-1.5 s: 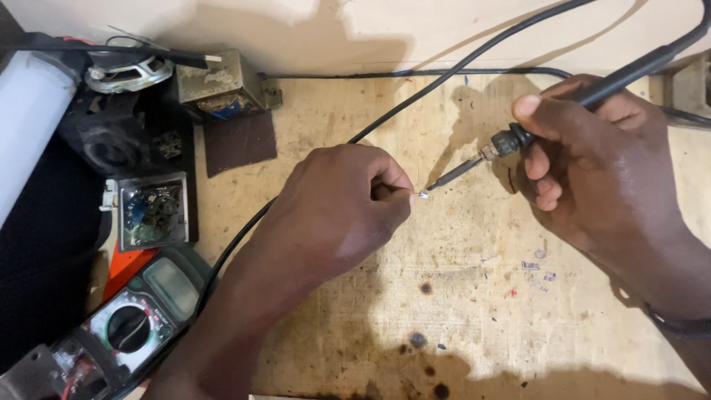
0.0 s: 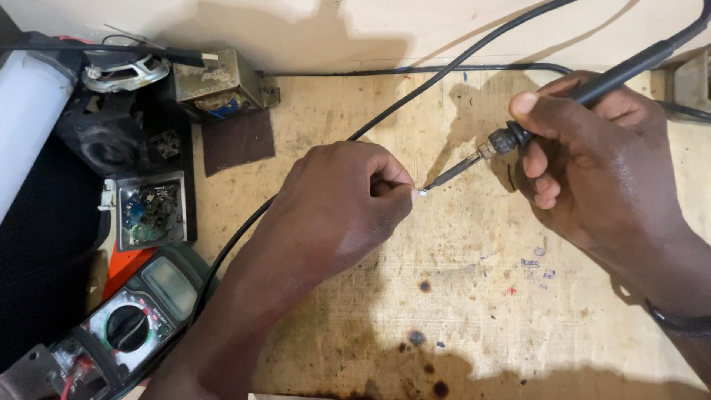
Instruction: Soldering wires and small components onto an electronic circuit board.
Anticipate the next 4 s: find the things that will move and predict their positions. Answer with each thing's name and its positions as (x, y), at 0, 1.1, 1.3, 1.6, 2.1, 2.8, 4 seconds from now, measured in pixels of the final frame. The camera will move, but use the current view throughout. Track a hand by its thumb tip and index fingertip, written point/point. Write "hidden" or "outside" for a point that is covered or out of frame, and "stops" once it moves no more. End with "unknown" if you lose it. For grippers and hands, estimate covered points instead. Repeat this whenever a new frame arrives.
black soldering iron: (553, 112) (553, 113) (552, 113) (552, 114) (601, 116) outside (448, 142)
left hand: (401, 192)/(367, 209) (403, 196)/(369, 216) (396, 197)/(363, 211) (394, 199)/(365, 212) (379, 157)/(376, 169) (367, 137)/(370, 137) (29, 122)/(65, 100)
right hand: (516, 98)/(537, 125) (520, 97)/(540, 126) (520, 98)/(538, 127) (518, 100)/(538, 127) (580, 92)/(582, 136) (672, 86)/(646, 145) (368, 145)/(364, 113)

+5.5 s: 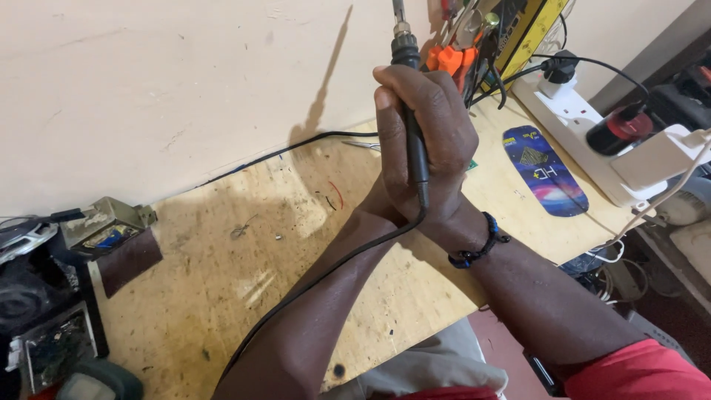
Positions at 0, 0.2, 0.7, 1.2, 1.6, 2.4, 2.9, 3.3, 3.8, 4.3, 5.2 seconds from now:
black soldering iron: (409, 83) (414, 79) (420, 64) (374, 87) (357, 85) (291, 173) (290, 177) (315, 172) (318, 176) (305, 172) (299, 171)
tiny silver connector: (278, 236) (278, 236) (278, 236) (278, 236) (278, 236) (278, 236) (278, 236) (278, 236) (278, 236) (278, 236) (273, 215)
small green circuit board: (472, 164) (445, 160) (378, 149) (230, 173) (232, 230) (247, 238) (245, 239) (244, 238) (241, 236) (248, 238) (248, 238)
left hand: (382, 99)/(396, 82) (400, 80)/(405, 89) (388, 165)/(400, 133) (230, 182)/(238, 168) (233, 244)/(234, 228) (243, 245)/(240, 237) (203, 220)/(226, 228) (254, 245)/(249, 229) (255, 250)/(253, 226) (245, 224)/(257, 207) (235, 207)/(244, 215)
right hand: (389, 90)/(383, 67) (396, 86)/(390, 65) (399, 77)/(392, 56) (367, 88)/(345, 87) (361, 74)/(339, 84) (273, 199)/(265, 178) (275, 193)/(270, 188) (306, 184)/(302, 170) (309, 187)/(305, 178) (291, 191)/(287, 178) (280, 199)/(276, 174)

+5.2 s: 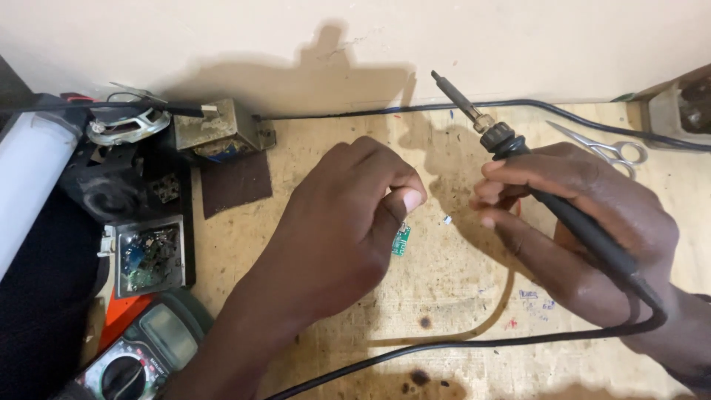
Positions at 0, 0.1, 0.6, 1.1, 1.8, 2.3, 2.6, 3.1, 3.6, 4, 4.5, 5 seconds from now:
black soldering iron: (542, 187) (549, 182) (547, 197) (558, 197) (561, 199) (550, 199) (552, 192) (598, 160) (590, 154) (577, 165) (568, 169) (568, 172)
tiny silver connector: (448, 220) (455, 220) (477, 239) (485, 234) (484, 228) (476, 223) (468, 217) (436, 216) (407, 215) (415, 227) (416, 231) (418, 233)
short thin bare wire: (433, 208) (439, 209) (459, 223) (464, 194) hidden hidden hidden hidden hidden hidden hidden hidden
left hand: (407, 195)/(409, 205) (413, 192)/(413, 206) (437, 200)/(443, 213) (441, 197)/(458, 196) (477, 236)/(472, 240) (463, 223)/(469, 233) (453, 218)/(465, 223) (393, 194)/(391, 216) (397, 210)/(395, 231) (409, 222)/(402, 242) stops
right hand: (481, 213)/(494, 173) (477, 226)/(498, 165) (483, 271)/(525, 181) (488, 246)/(521, 176) (493, 247)/(517, 173) (481, 243)/(512, 171) (488, 230)/(514, 167) (624, 177)/(592, 154) (603, 148)/(571, 143) (586, 167)/(554, 157) (580, 170)/(550, 164) (579, 173)/(550, 166)

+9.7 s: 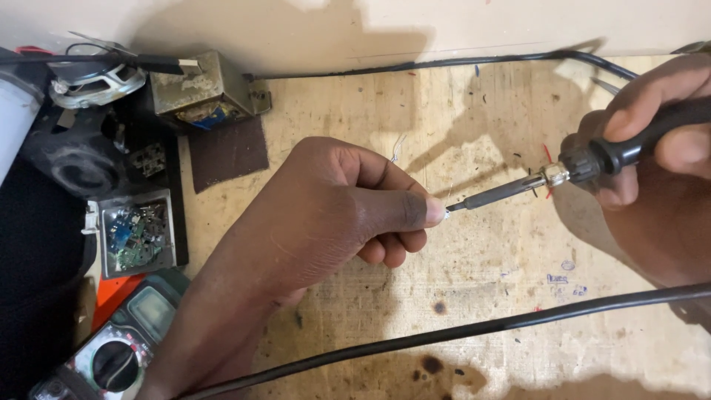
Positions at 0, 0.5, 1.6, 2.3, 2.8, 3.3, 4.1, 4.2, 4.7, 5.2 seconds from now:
black soldering iron: (633, 144) (633, 143) (658, 132) (665, 131) (605, 104) (610, 99) (637, 114) (646, 118) (668, 134) outside
left hand: (440, 209)/(435, 225) (439, 208)/(433, 224) (429, 224)/(428, 247) (409, 162)/(411, 158) (33, 39)/(76, 44) outside outside (20, 84)/outside (102, 49)/(143, 34) unknown
right hand: (660, 144)/(619, 139) (660, 144)/(615, 137) (659, 143)/(635, 115) (661, 145)/(645, 104) (619, 112)/(608, 92) (632, 107)/(612, 87) (635, 110)/(618, 88) (649, 113)/(625, 86) (651, 126)/(641, 93) (709, 134)/(656, 122)

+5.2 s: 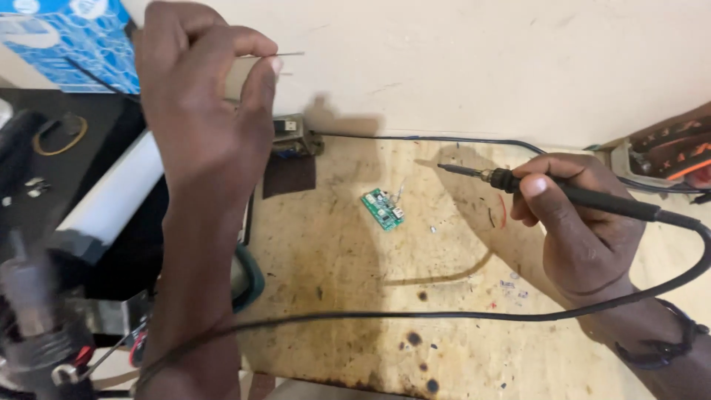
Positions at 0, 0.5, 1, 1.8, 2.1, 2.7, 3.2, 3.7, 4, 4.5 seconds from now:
black soldering iron: (550, 190) (568, 213) (554, 210) (545, 215) stops
thin metal wire lead: (283, 54) (360, 155) (412, 224) (400, 229) (401, 231) (402, 232) (406, 228) stops
left hand: (269, 55)/(269, 57) (422, 222)/(415, 228) (409, 237)/(406, 237) (404, 234)/(400, 232) (412, 236)/(402, 236) stops
right hand: (534, 177)/(522, 174) (559, 196)/(546, 206) (543, 197)/(532, 211) (541, 197)/(533, 209) (542, 197)/(533, 211) (540, 197)/(531, 212) stops

